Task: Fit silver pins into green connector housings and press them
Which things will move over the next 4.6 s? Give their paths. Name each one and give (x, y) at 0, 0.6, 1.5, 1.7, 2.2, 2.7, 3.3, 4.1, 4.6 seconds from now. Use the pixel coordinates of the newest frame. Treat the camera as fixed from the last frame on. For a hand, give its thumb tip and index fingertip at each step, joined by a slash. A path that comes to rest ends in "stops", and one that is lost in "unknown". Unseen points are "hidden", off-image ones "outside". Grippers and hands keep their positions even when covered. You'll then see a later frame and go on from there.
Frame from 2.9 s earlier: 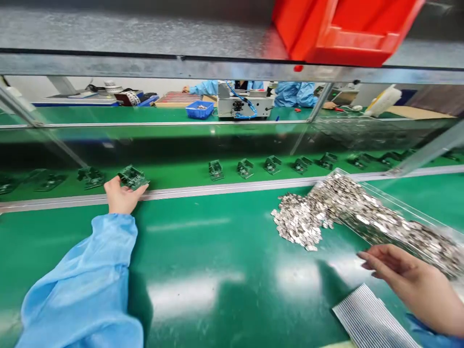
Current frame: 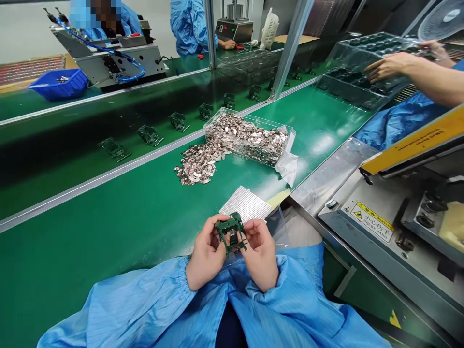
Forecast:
green connector housing: (231, 233) (253, 197) (253, 195) (253, 195) (252, 194) (254, 200) (260, 208) outside outside
green connector housing: hidden hidden hidden hidden hidden outside outside outside (415, 228)
sheet of silver pins: (245, 207) (254, 219) (257, 220) (256, 220) (241, 208) stops
left hand: (233, 234)/(228, 221) (256, 203)/(248, 189) (256, 202)/(248, 188) (255, 202)/(248, 188) (254, 201)/(247, 188) (253, 208)/(251, 194) (255, 212)/(254, 199) outside outside
right hand: (238, 233)/(244, 230) (264, 222)/(258, 232) (264, 224)/(262, 238) (263, 225)/(260, 238) (259, 237)/(257, 245) (263, 208)/(262, 208) (261, 209)/(270, 195) unknown

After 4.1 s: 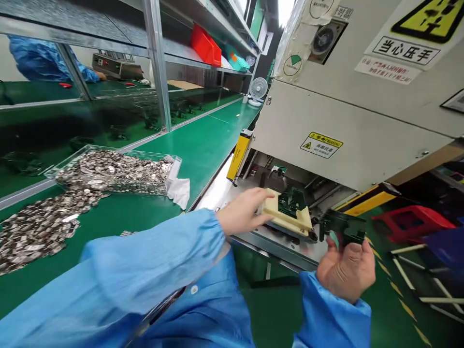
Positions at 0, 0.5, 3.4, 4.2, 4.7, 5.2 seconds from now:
green connector housing: (343, 230) (299, 196) hidden hidden hidden hidden
green connector housing: (291, 201) (248, 207) outside stops
green connector housing: hidden hidden hidden outside (59, 297) (81, 298)
left hand: (274, 218)/(277, 197) (251, 221)/(251, 196) unknown
right hand: (350, 242)/(358, 237) (303, 203)/(314, 190) (50, 214)/(82, 209) (74, 303)/(88, 302) (93, 291)/(96, 298) (90, 293)/(90, 299)

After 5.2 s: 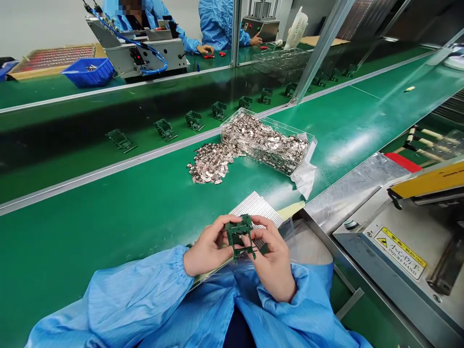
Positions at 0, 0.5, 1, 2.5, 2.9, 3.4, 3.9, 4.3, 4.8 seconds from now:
green connector housing: (241, 236) (238, 239) (238, 238) (273, 214) (272, 211) (271, 215) (275, 219) (276, 220) (335, 291)
left hand: (243, 247)/(241, 223) (236, 238)/(237, 224) (236, 238)/(238, 224) (275, 219)/(270, 203) (271, 216)/(270, 202) (272, 219)/(268, 203) (270, 222)/(271, 208) (271, 223)/(271, 209) (312, 288)/(326, 248)
right hand: (247, 237)/(245, 241) (245, 236)/(246, 237) (242, 238)/(247, 239) (274, 236)/(273, 235) (273, 233)/(272, 235) (287, 232)/(285, 232) (276, 219)/(274, 223) (276, 219)/(279, 224) (363, 347)/(367, 274)

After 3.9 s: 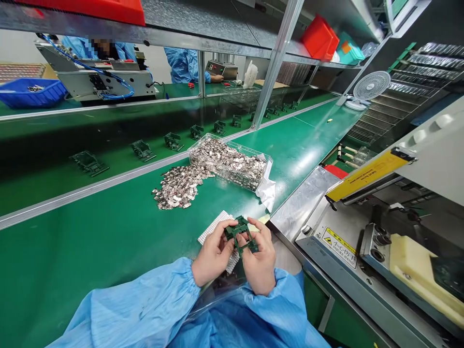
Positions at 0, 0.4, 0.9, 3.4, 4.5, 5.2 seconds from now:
green connector housing: (451, 274) (451, 274) (451, 274) (58, 187) (66, 171) (66, 171)
green connector housing: (241, 235) (242, 236) (289, 295) hidden hidden hidden
green connector housing: hidden hidden hidden hidden outside (101, 249)
left hand: (236, 240)/(237, 225) (237, 240)/(237, 226) (272, 299)/(281, 255) (68, 189)/(36, 181) outside (119, 264)/(88, 234)
right hand: (242, 235)/(241, 239) (242, 235)/(246, 239) (311, 343)/(307, 272) (266, 219)/(263, 210) unknown

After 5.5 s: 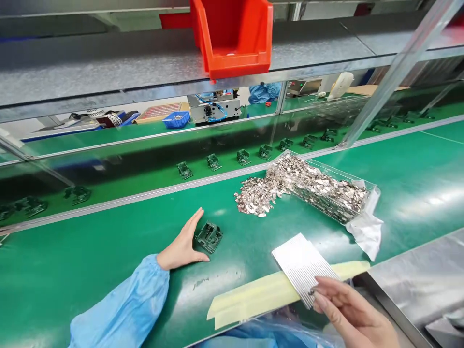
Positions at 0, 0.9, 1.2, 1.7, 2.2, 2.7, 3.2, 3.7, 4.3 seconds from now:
green connector housing: (209, 237) (292, 279) (292, 284) (296, 288) (295, 287) (295, 290) (301, 301) (296, 246) (286, 224)
sheet of silver pins: (304, 268) (304, 268) (304, 268) (304, 268) (304, 268) (304, 268) (304, 268) (304, 268) (331, 285)
left hand: (212, 258)/(205, 211) (306, 300)/(293, 261) (305, 302)/(295, 265) (291, 292)/(295, 269) (293, 286)/(294, 270) (291, 298)/(296, 272) (305, 307)/(305, 283) (301, 248)/(294, 231) (292, 235)/(288, 228)
right hand: (316, 296)/(312, 282) (316, 295)/(315, 303) (301, 290)/(300, 296) (303, 290)/(302, 296) (301, 287)/(306, 293) (301, 289)/(309, 298) (307, 304)/(323, 321) (344, 304)/(328, 303) (334, 295)/(327, 279)

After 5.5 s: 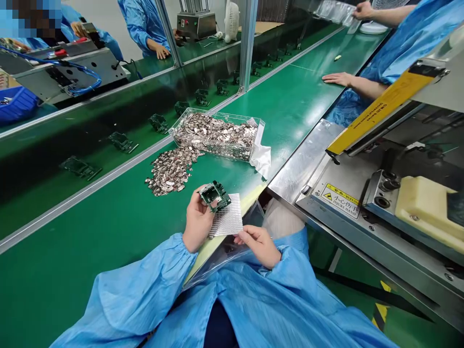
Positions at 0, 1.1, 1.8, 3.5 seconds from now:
green connector housing: (215, 197) (219, 204) (221, 206) outside
sheet of silver pins: (226, 217) (213, 208) stops
left hand: (218, 199)/(210, 187) (218, 206)/(214, 192) (216, 209)/(214, 193) outside
right hand: (238, 230)/(233, 239) (249, 220)/(242, 217) (222, 207)/(224, 210) unknown

